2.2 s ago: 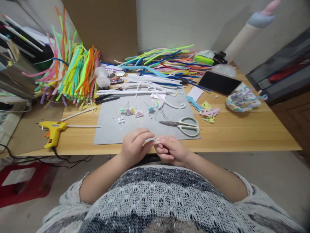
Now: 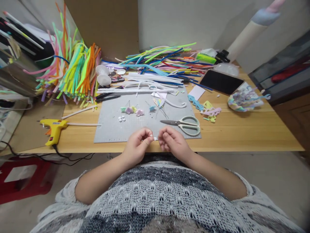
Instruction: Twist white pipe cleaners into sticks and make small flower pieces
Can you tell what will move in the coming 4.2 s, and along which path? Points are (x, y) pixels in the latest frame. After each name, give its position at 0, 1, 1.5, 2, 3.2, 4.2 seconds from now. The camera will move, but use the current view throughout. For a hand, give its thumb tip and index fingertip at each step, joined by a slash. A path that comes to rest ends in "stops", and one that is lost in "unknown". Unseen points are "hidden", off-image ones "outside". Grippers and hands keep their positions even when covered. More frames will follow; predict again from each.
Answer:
small white pipe cleaner piece: (155, 138) (155, 137) (155, 140) (156, 141) (158, 135) (177, 122)
white-handled scissors: (182, 124) (182, 124) (182, 124) (182, 124) (182, 124) (193, 142)
left hand: (154, 137)/(152, 140) (157, 140)/(154, 132) (154, 141)/(154, 144) (157, 142)/(158, 138) (160, 137)/(158, 139) (180, 125)/(177, 127)
right hand: (161, 134)/(159, 139) (158, 137)/(160, 145) (156, 142)/(159, 149) (157, 140)/(155, 145) (170, 129)/(169, 128) (187, 154)/(190, 148)

